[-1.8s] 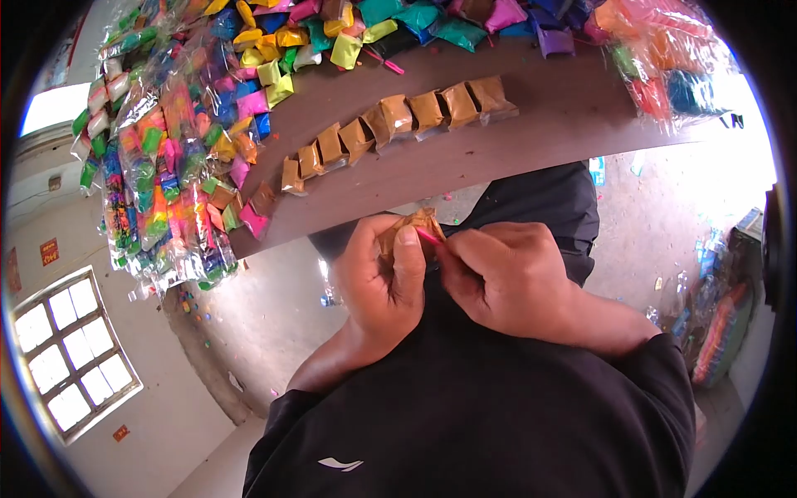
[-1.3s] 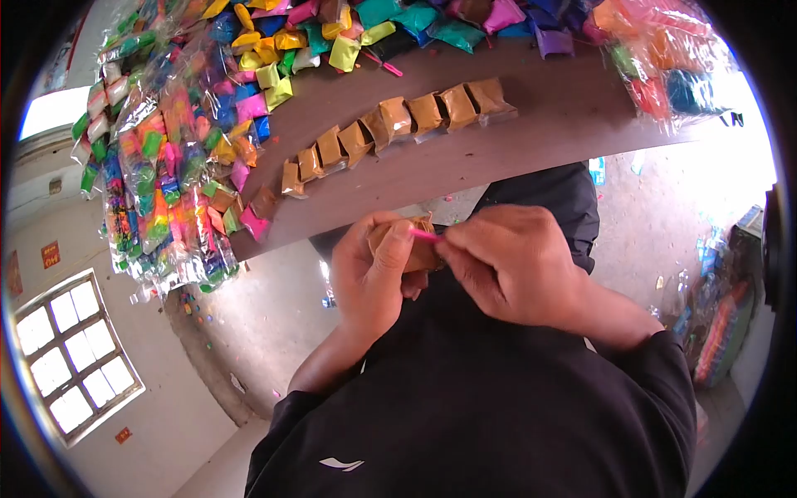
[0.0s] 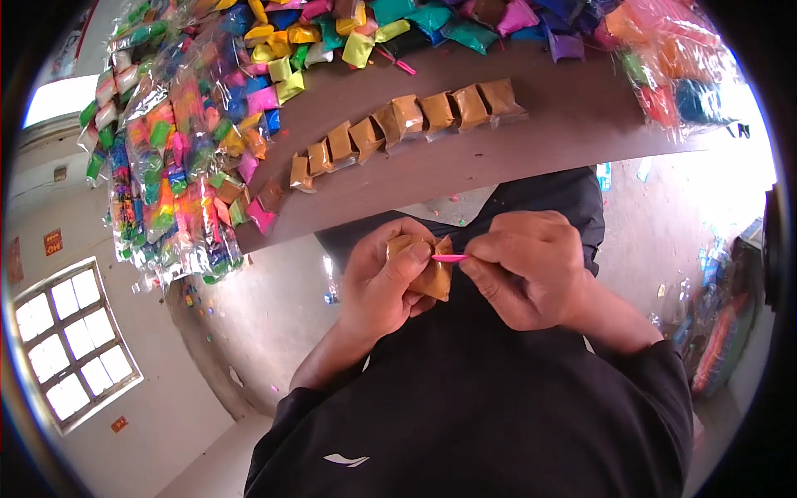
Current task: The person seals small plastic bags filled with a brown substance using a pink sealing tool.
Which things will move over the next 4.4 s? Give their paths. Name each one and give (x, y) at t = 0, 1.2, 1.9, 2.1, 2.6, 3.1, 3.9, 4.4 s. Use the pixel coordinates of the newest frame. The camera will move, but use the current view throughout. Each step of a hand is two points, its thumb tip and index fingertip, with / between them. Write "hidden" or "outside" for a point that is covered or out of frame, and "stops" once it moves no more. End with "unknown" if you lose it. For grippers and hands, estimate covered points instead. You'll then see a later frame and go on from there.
pink plastic sealing tool: (452, 258) (439, 276) (430, 302) (430, 304) (431, 301) (427, 307) (433, 272) (426, 289)
left hand: (419, 240)/(426, 250) (416, 238)/(428, 255) (417, 240)/(426, 261) (415, 235)/(425, 259) (408, 238)/(428, 256) (398, 226)/(419, 250) (407, 234)/(414, 256) (407, 237)/(412, 258)
right hand: (470, 264)/(479, 260) (459, 297)/(471, 297) (454, 300)/(465, 299) (454, 298)/(466, 300) (454, 310)/(460, 307) (452, 314)/(458, 313) (455, 284)/(465, 286) (451, 291)/(471, 293)

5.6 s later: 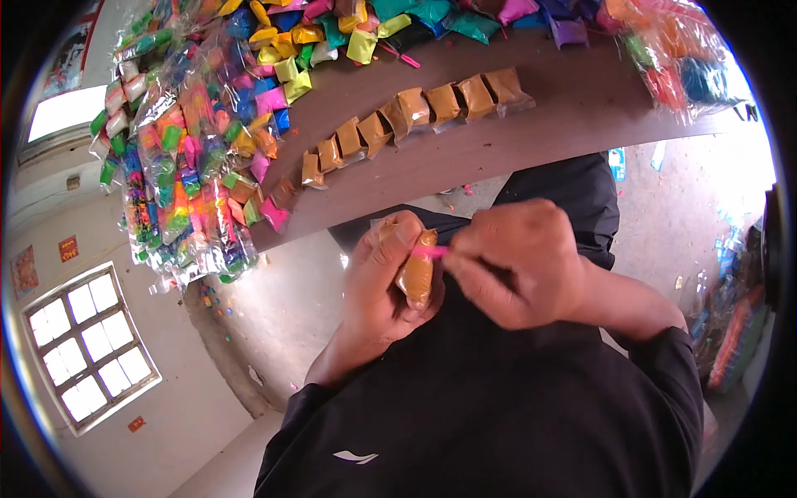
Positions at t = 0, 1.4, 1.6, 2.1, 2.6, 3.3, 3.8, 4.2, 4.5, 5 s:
small clear bag of brown clay: (413, 265) (420, 230) (420, 229) (419, 231) (428, 225) (437, 232) (435, 236) (439, 239) (440, 239) (442, 244)
pink plastic sealing tool: (433, 251) (468, 224) (442, 241) (474, 163) (475, 169) (489, 164) (474, 216) (475, 218) (477, 218) (470, 228)
left hand: (399, 224)/(412, 253) (380, 216)/(413, 200) (383, 212)/(415, 196) (415, 214)/(416, 192) (454, 234)/(445, 213) (420, 210)/(434, 207) (412, 214)/(427, 209) (419, 222)/(429, 215) (421, 227)/(432, 216) (427, 229)/(437, 218)
right hand: (457, 263)/(466, 263) (455, 241)/(465, 239) (450, 247)/(465, 242) (482, 178)/(485, 169) (455, 195)/(457, 208) (490, 178)/(489, 203) (487, 226)/(500, 233) (490, 225)/(500, 235) (491, 224)/(500, 235) (489, 232)/(501, 244)

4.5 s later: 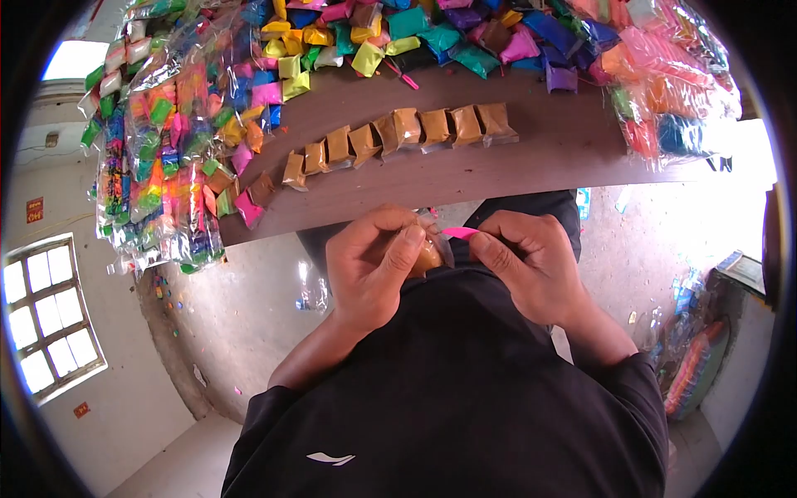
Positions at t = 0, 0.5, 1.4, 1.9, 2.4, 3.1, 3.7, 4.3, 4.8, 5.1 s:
small clear bag of brown clay: (428, 248) (430, 253) (437, 262) (436, 263) (436, 265) (436, 259) (442, 258) (435, 253) (428, 269) (433, 273)
pink plastic sealing tool: (463, 233) (455, 242) (455, 236) (450, 243) (451, 245) (447, 236) (451, 238) (459, 229) (459, 235) (456, 242)
left hand: (413, 234)/(422, 226) (418, 236)/(427, 228) (429, 232)/(437, 238) (429, 232)/(438, 235) (429, 233)/(438, 232) (425, 235)/(437, 224) (430, 239)/(442, 222) (418, 229)/(433, 229) (410, 233)/(431, 241) (422, 239)/(434, 251)
right hand: (476, 239)/(481, 251) (473, 246)/(480, 259) (470, 234)/(472, 251) (462, 247)/(471, 264) (465, 248)/(470, 267) (461, 236)/(466, 268) (468, 238)/(470, 267) (472, 233)/(465, 255) (478, 242)/(482, 237) (477, 251)/(481, 248)

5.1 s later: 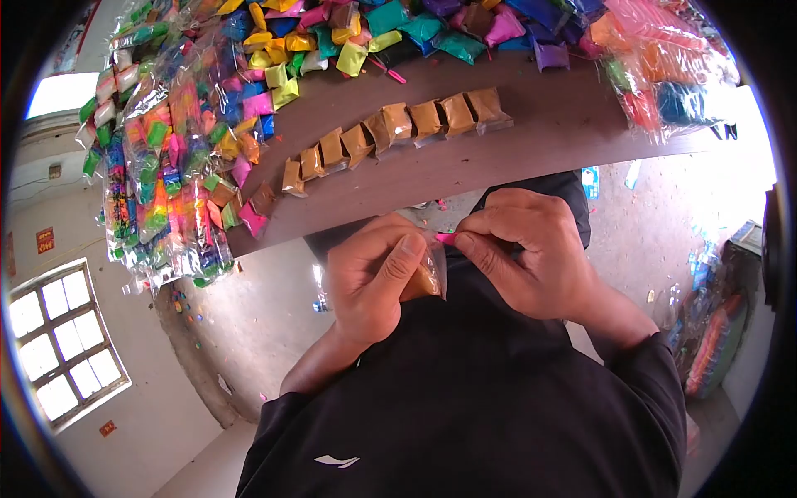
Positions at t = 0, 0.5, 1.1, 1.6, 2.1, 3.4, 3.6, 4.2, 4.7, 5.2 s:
small clear bag of brown clay: (426, 271) (427, 275) (424, 269) (428, 261) (428, 255) (426, 249) (426, 250) (415, 251) (407, 235) (409, 240)
pink plastic sealing tool: (447, 238) (443, 244) (456, 219) (481, 214) (533, 183) (456, 216) (455, 218) (443, 248) (432, 263) (421, 239)
left hand: (411, 238)/(427, 249) (419, 241)/(427, 250) (415, 235)/(423, 242) (416, 234)/(416, 242) (414, 229)/(418, 235) (426, 230)/(435, 235) (430, 229)/(436, 237) (429, 229)/(428, 232) (430, 224)/(426, 219) (425, 250)/(419, 205)
right hand: (469, 246)/(473, 242) (468, 249)/(474, 244) (469, 234)/(477, 233) (458, 232)/(463, 238) (515, 194)/(512, 199) (474, 222)/(473, 215) (473, 224)/(470, 215) (462, 247)/(454, 234) (441, 271)/(443, 263) (432, 228)/(425, 254)

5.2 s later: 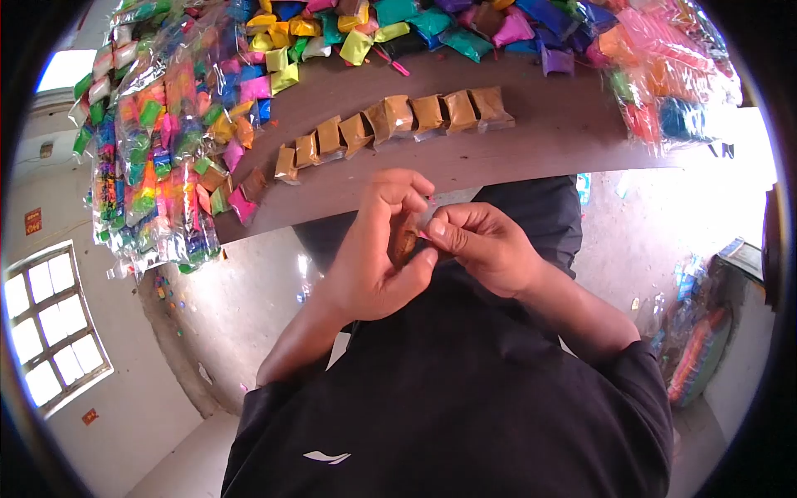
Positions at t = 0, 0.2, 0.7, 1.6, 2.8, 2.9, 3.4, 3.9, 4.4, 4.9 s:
small clear bag of brown clay: (410, 234) (405, 237) (414, 246) (408, 221) (429, 237) (433, 240) (438, 240) (438, 243) stops
pink plastic sealing tool: (422, 234) (420, 236) (478, 257) (450, 218) (436, 213) (438, 216) (469, 203) (445, 223) (446, 215) (440, 230)
left hand: (425, 245)/(422, 199) (412, 258)/(413, 209) (412, 263)/(433, 196) (410, 208)/(411, 184) (428, 218)/(440, 207) (427, 223)/(436, 207) (425, 224)/(433, 211) (424, 226)/(430, 208) (434, 236)/(441, 216) (425, 235)/(438, 213)
right hand: (434, 223)/(424, 250) (429, 232)/(431, 248) (442, 249)/(433, 227) (469, 233)/(476, 220) (455, 227)/(463, 222) (454, 232)/(461, 226) (469, 220)/(485, 222) (461, 236)/(470, 234) (455, 238)/(463, 232) (453, 251)/(463, 248)

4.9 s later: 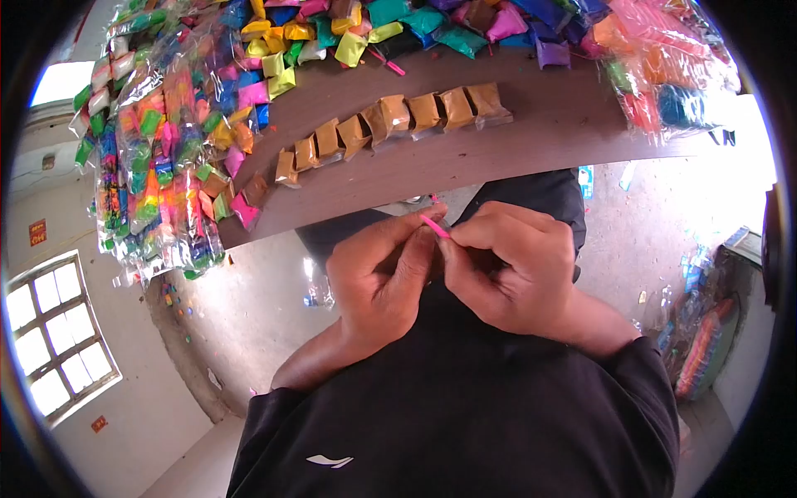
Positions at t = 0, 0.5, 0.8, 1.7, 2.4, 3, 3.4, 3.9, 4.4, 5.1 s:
small clear bag of brown clay: (435, 247) (435, 250) (435, 254) (443, 257) (423, 258) (428, 262) (423, 261) (420, 258) stops
pink plastic sealing tool: (436, 228) (435, 210) (502, 191) (493, 215) (451, 234) (448, 236) (453, 238) (452, 254) (452, 254) (491, 233)
left hand: (422, 234)/(434, 211) (420, 235)/(431, 212) (420, 239)/(433, 227) (430, 235)/(437, 242) (407, 227)/(421, 224) (413, 237)/(424, 229) (403, 227)/(419, 224) (397, 226)/(417, 225) (395, 232)/(416, 230) (404, 245)/(413, 229)
right hand: (450, 248)/(460, 245) (452, 241)/(458, 237) (459, 207)/(472, 200) (451, 219)/(463, 224) (467, 233)/(473, 234) (470, 236)/(471, 230) (475, 243)/(479, 235) (476, 255)/(478, 249) (474, 253)/(479, 248) (465, 257)/(466, 248)

